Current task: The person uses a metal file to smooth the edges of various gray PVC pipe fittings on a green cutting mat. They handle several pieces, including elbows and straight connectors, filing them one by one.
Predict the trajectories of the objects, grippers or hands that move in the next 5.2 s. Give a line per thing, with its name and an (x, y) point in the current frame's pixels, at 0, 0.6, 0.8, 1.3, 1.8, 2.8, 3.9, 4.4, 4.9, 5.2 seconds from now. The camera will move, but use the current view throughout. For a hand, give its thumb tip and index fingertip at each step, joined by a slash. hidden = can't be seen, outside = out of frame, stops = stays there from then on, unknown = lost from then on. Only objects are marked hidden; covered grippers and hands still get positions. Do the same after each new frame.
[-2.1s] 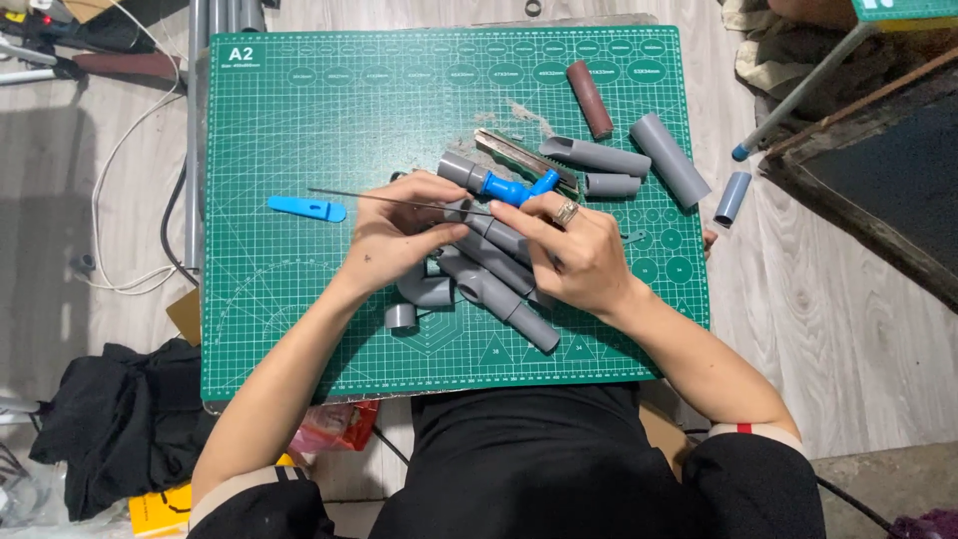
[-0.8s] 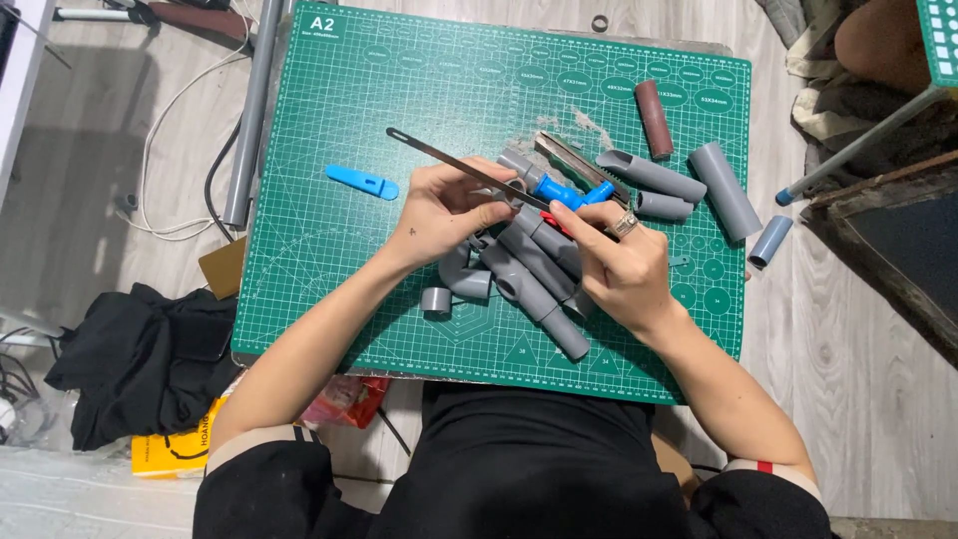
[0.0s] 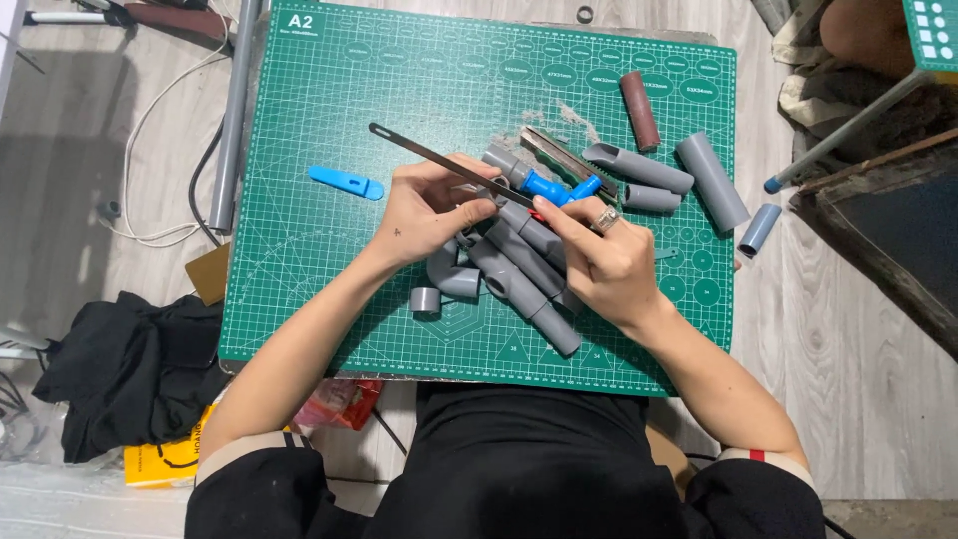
long thin metal file blade: (509, 193) (502, 185) (507, 183) (501, 190) (560, 204) (523, 193) (520, 198) (524, 197) (517, 202) (513, 203)
small gray PVC piece: (476, 192) (474, 184) (475, 179) (474, 191) (499, 200) (468, 191) (478, 187) (477, 183) (491, 192) (492, 190)
left hand: (497, 206)/(496, 172) (495, 194)/(505, 167) (492, 190)/(495, 158) (496, 207)/(487, 166) (524, 219)/(521, 188) (491, 196)/(486, 166) (496, 197)/(491, 167) (499, 191)/(492, 160) (506, 202)/(504, 178) (501, 205)/(496, 180)
right hand: (573, 220)/(535, 202) (556, 222)/(536, 190) (566, 214)/(539, 198) (551, 219)/(530, 205) (584, 223)/(581, 218) (551, 198)/(546, 203) (546, 203)/(541, 201) stops

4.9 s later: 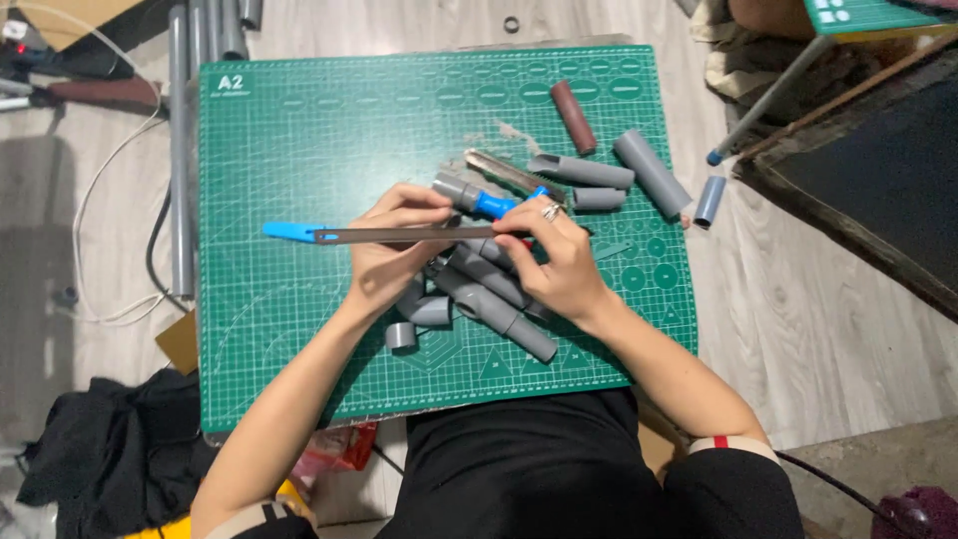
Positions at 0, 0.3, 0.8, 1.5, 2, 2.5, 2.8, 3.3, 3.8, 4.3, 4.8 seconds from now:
long thin metal file blade: (467, 232) (463, 234) (464, 232) (463, 208) (471, 222) (474, 230) (485, 225) (497, 220) (498, 220) (490, 223) (487, 222)
small gray PVC piece: (440, 226) (441, 224) (444, 223) (403, 191) (425, 216) (437, 229) (430, 218) (415, 209) (417, 212) stops
left hand: (457, 233)/(450, 211) (453, 237)/(443, 214) (458, 232)/(453, 209) (405, 190)/(410, 177) (442, 225)/(433, 192) (459, 240)/(454, 210) (444, 225)/(439, 199) (433, 218)/(423, 187) (439, 222)/(427, 190) (444, 226)/(433, 193) (446, 227)/(434, 193)
right hand: (498, 233)/(493, 230) (497, 232)/(492, 230) (496, 231)/(493, 232) (505, 227)/(498, 217) (504, 228)/(491, 230) (502, 233)/(491, 236) (514, 228)/(503, 230) (527, 225)/(512, 230) (527, 222)/(512, 226) (515, 227)/(502, 230) (512, 225)/(498, 229)

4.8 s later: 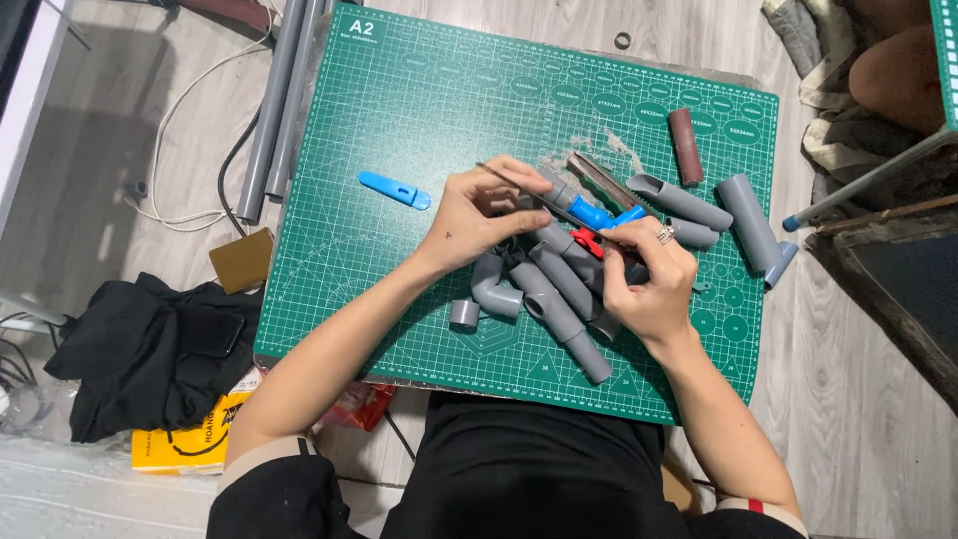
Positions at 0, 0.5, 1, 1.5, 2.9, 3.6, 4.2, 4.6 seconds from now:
left hand: (551, 222)/(550, 185) (555, 222)/(553, 188) (547, 215)/(544, 171) (557, 231)/(558, 190) (554, 222)/(559, 188) (550, 222)/(558, 184) (555, 231)/(566, 194) (554, 226)/(567, 198)

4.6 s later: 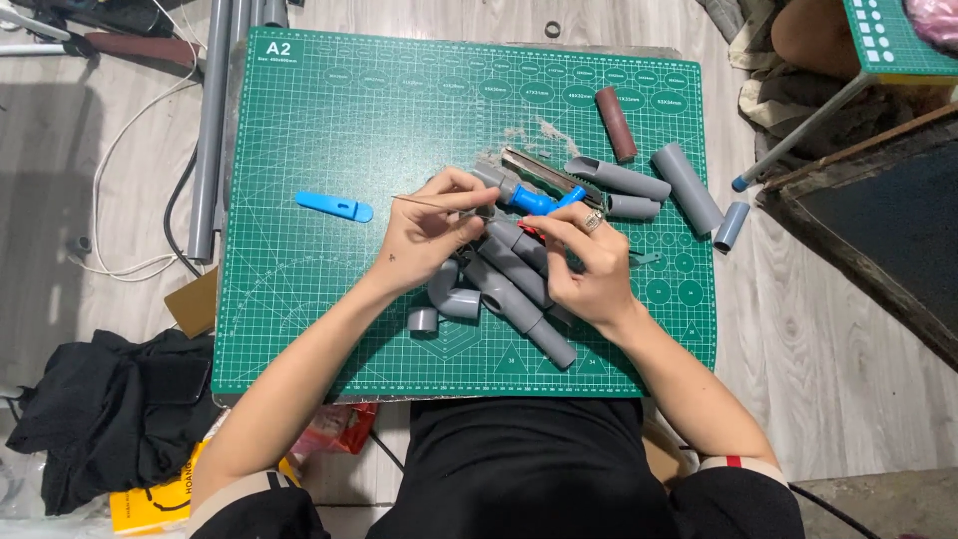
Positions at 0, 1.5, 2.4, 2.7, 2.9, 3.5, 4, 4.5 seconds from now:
long thin metal file blade: (521, 225) (522, 221) (530, 204) (563, 211) (606, 197) (608, 230) (561, 234) (533, 240)
small gray PVC piece: (473, 214) (458, 212) (451, 188) (455, 211) (438, 214) (449, 216) (459, 217) (487, 235)
left hand: (487, 221)/(496, 192) (473, 223)/(464, 195) (463, 194)/(460, 167) (463, 226)/(462, 195) (439, 225)/(434, 202) (441, 230)/(443, 199) (451, 220)/(453, 202) (483, 243)/(485, 228)
right hand: (561, 229)/(521, 223) (564, 220)/(536, 221) (564, 215)/(542, 202) (608, 206)/(582, 206) (643, 204)/(629, 195) (643, 226)/(613, 222) (602, 241)/(575, 229) (575, 243)/(542, 230)

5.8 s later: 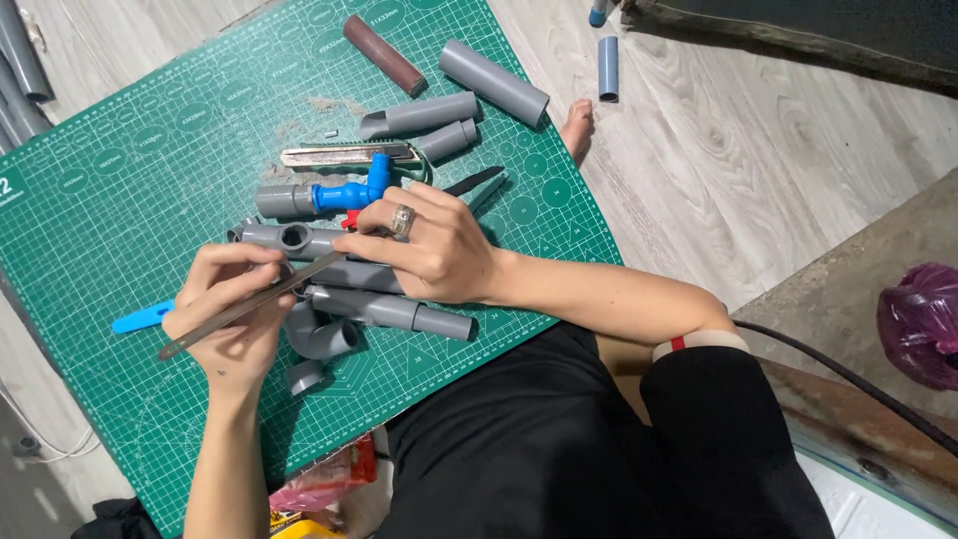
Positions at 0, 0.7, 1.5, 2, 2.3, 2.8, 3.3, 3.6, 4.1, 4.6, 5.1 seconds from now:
long thin metal file blade: (332, 258) (323, 253) (330, 256) (302, 266) (309, 272) (309, 264) (309, 262) (311, 264) (310, 263) (326, 229) (320, 239)
small gray PVC piece: (283, 279) (277, 275) (279, 273) (271, 288) (281, 290) (271, 287) (270, 285) (270, 284) (271, 279) (228, 270) (243, 266)
left hand: (290, 294)/(277, 268) (289, 277)/(272, 257) (298, 279)/(276, 264) (292, 287)/(279, 274) (309, 289)/(286, 272) (301, 283)/(276, 267) (301, 284)/(270, 262) (301, 282)/(272, 262) (297, 279)/(272, 259) (260, 272)/(222, 242) (277, 271)/(238, 237)
right hand: (385, 225)/(335, 238) (367, 222)/(325, 244) (381, 230)/(318, 249) (346, 242)/(293, 264) (343, 244)/(294, 264) (349, 235)/(303, 254) (352, 235)/(303, 254) (350, 234)/(304, 256) (351, 233)/(309, 256) (381, 209)/(323, 223) (371, 218)/(314, 233)

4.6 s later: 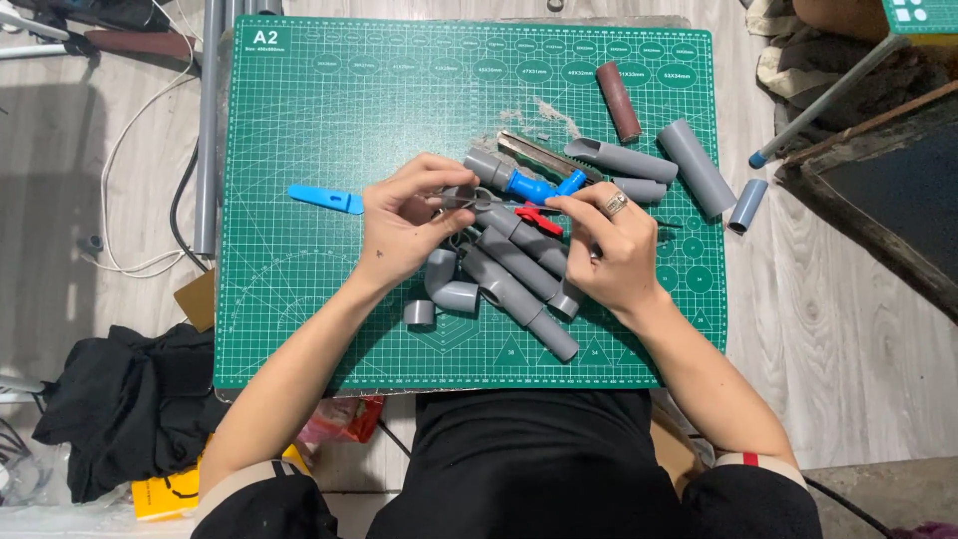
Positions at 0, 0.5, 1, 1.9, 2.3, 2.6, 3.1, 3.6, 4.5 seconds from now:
long thin metal file blade: (539, 208) (533, 213) (527, 221) (524, 229) (531, 223) (530, 211) (534, 205) (520, 217) (522, 215)
small gray PVC piece: (458, 198) (468, 201) (479, 213) (497, 223) (484, 215) (456, 198) (430, 179) (472, 210) (469, 207)
left hand: (477, 213)/(471, 175) (487, 219)/(484, 177) (496, 228)/(493, 190) (506, 238)/(507, 208) (502, 231)/(497, 196) (473, 214)/(469, 173) (448, 196)/(435, 156) (493, 231)/(486, 192) (489, 228)/(483, 186)
right hand: (591, 216)/(545, 202) (582, 219)/(535, 206) (569, 223)/(523, 210) (563, 226)/(520, 222) (570, 227)/(531, 219) (567, 220)/(540, 223) (577, 213)/(548, 215) (553, 218)/(532, 225) (565, 226)/(533, 227)

